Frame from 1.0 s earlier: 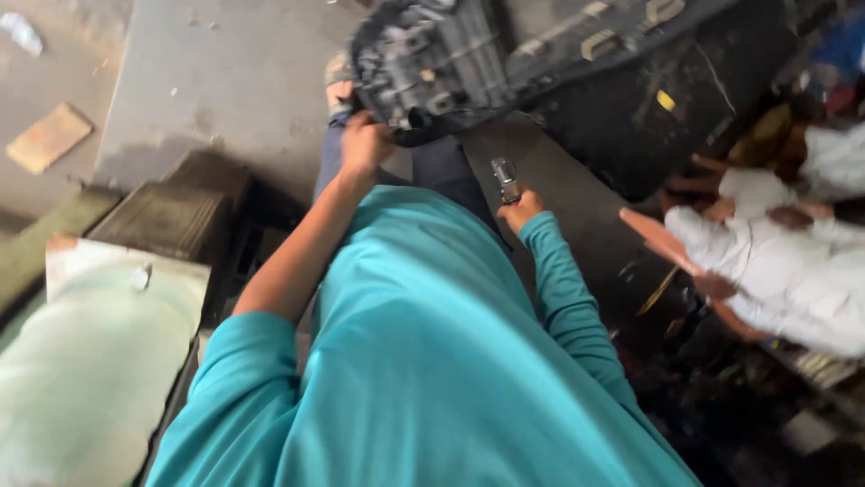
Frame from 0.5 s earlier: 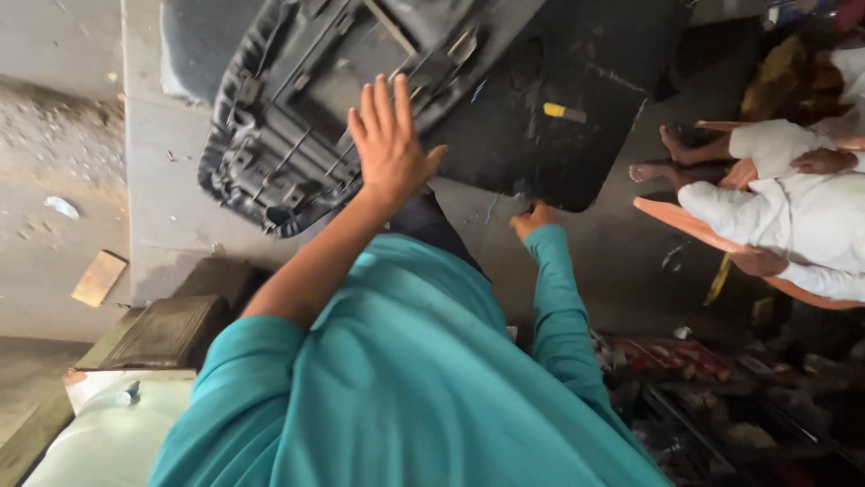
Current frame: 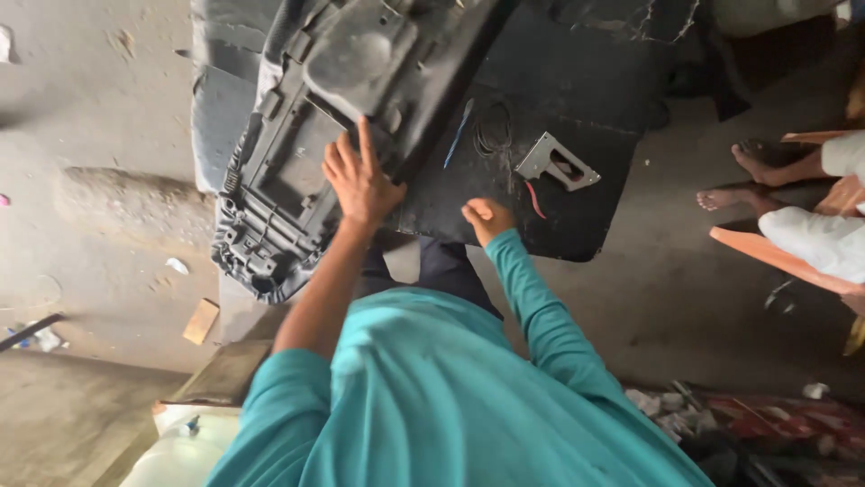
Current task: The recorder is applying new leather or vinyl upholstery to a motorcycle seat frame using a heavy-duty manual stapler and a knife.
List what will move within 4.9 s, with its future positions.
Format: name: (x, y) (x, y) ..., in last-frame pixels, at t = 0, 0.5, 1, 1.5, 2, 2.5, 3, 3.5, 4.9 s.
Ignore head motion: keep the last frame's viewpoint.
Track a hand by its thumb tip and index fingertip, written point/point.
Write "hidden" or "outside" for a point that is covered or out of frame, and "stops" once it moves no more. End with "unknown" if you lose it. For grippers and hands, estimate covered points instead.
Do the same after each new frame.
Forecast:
black motorcycle seat: (349, 115) (388, 134) (414, 86) (429, 65) (429, 65) (430, 69) (433, 56) (401, 68) (378, 123)
metal staple gun with red handle: (556, 165) (556, 165) (556, 165) (556, 165) (556, 165) (556, 165) (556, 165) (556, 165) (564, 114)
left hand: (395, 181)/(356, 115) (287, 126)/(303, 116) (388, 106)/(347, 53) outside outside (372, 74)/(334, 57) (372, 83)/(333, 77) (397, 180)/(397, 154) (303, 71)/(276, 57)
right hand: (467, 208)/(471, 203) (470, 181)/(449, 169) (419, 140)/(477, 138) (462, 19)/(529, 23) (500, 5)/(530, 18) (481, 162)/(484, 162) (501, 118)/(491, 116) (504, 116)/(470, 113) (539, 131)/(573, 103)

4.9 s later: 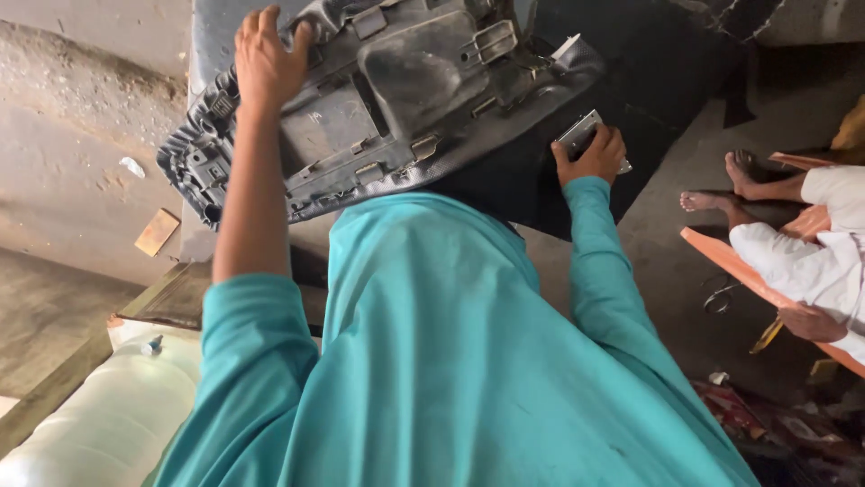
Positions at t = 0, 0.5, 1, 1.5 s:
black motorcycle seat: (385, 108) (383, 93) (376, 77) (392, 56)
metal staple gun with red handle: (587, 139) (567, 172) (486, 167) (481, 141)
left hand: (305, 32)/(273, 6) (349, 9)/(321, 4) (386, 62)/(331, 17) (378, 37)/outside
right hand: (555, 147)/(598, 125) (554, 179)/(565, 175) (485, 188)/(500, 180) (474, 172)/(487, 167)

